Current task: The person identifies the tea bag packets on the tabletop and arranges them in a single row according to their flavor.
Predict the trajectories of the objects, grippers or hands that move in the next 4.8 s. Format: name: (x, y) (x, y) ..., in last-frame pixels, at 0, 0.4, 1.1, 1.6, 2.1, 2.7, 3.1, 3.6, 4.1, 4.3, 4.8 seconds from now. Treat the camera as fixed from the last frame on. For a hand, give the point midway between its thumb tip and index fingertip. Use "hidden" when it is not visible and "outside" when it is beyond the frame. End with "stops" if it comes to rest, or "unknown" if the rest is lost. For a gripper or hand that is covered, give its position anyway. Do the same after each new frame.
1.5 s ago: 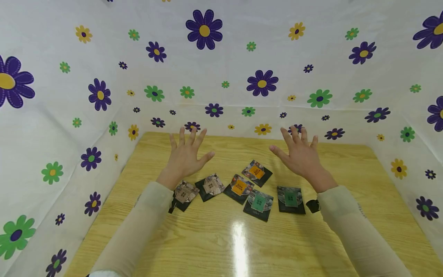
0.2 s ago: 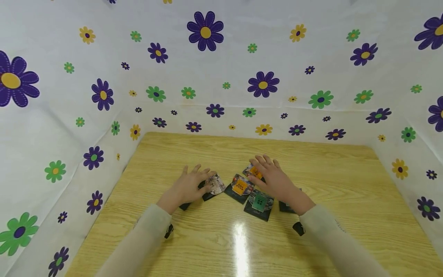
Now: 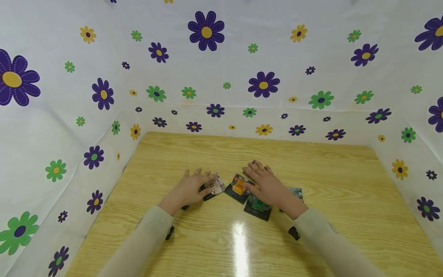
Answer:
beige-label tea bag packet: (213, 186) (213, 186) (213, 183) (212, 170) (202, 160) (188, 155) (182, 154) stops
left hand: (217, 181) (216, 184) (216, 180) (215, 168) (204, 157) (190, 152) (183, 151) unknown
right hand: (244, 175) (237, 186) (238, 188) (238, 189) (238, 189) (237, 189) (237, 189) (231, 188) (198, 194) (189, 197) (184, 201)

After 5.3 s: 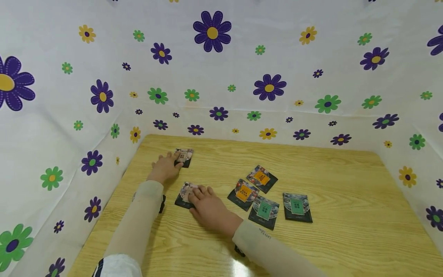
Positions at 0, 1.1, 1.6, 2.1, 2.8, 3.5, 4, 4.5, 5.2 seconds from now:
beige-label tea bag packet: (188, 195) (198, 180) (200, 174) (200, 169) (199, 163) stops
right hand: (192, 200) (201, 184) (202, 178) (202, 173) (202, 167) (203, 165) (206, 165) (218, 173) (243, 190)

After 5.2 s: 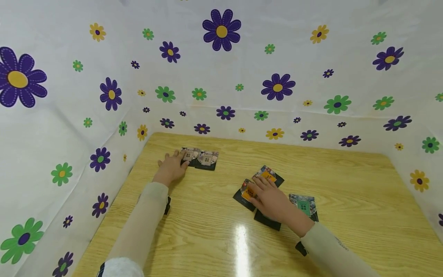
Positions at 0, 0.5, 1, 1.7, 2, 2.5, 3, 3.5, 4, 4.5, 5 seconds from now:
orange-label tea bag packet: (248, 195) (248, 194) (246, 193) (241, 188) (238, 185) (234, 180) (232, 175) (231, 171) (230, 167) stops
right hand: (249, 190) (252, 198) (247, 196) (242, 192) (238, 188) (235, 184) (232, 179) (230, 175) (229, 171) (229, 167) (228, 167)

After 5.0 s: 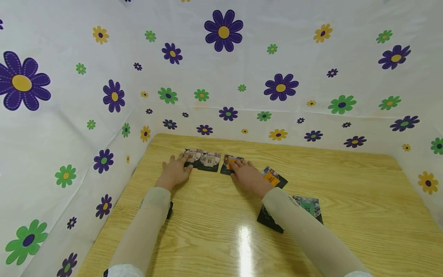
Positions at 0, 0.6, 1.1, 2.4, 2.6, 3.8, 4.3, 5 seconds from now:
orange-label tea bag packet: (271, 180) (271, 180) hidden (271, 181) (270, 180) (263, 177) (260, 174) (258, 171)
right hand: (231, 168) (232, 166) (256, 167) (273, 183) (270, 183) (261, 175) (256, 173) (253, 170)

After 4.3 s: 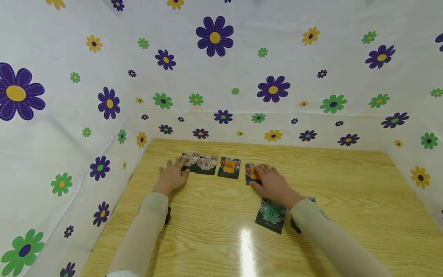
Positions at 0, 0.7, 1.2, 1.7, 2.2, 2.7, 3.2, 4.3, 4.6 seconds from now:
green-label tea bag packet: (271, 215) (271, 215) (271, 215) (271, 215) (271, 215) (271, 215) (271, 215) (273, 213) (275, 207)
right hand: (253, 174) (249, 171) (249, 171) (249, 171) (250, 171) (260, 177) (269, 197) (269, 212) (272, 208)

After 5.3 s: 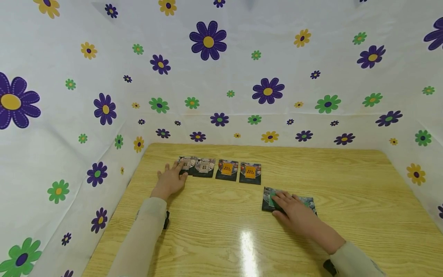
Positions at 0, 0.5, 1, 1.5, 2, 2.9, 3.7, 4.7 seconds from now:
green-label tea bag packet: (276, 201) (275, 192) (273, 187) (273, 184) (273, 181) stops
right hand: (272, 202) (271, 195) (271, 189) (273, 183) (273, 180) (274, 177) (292, 192) (293, 207)

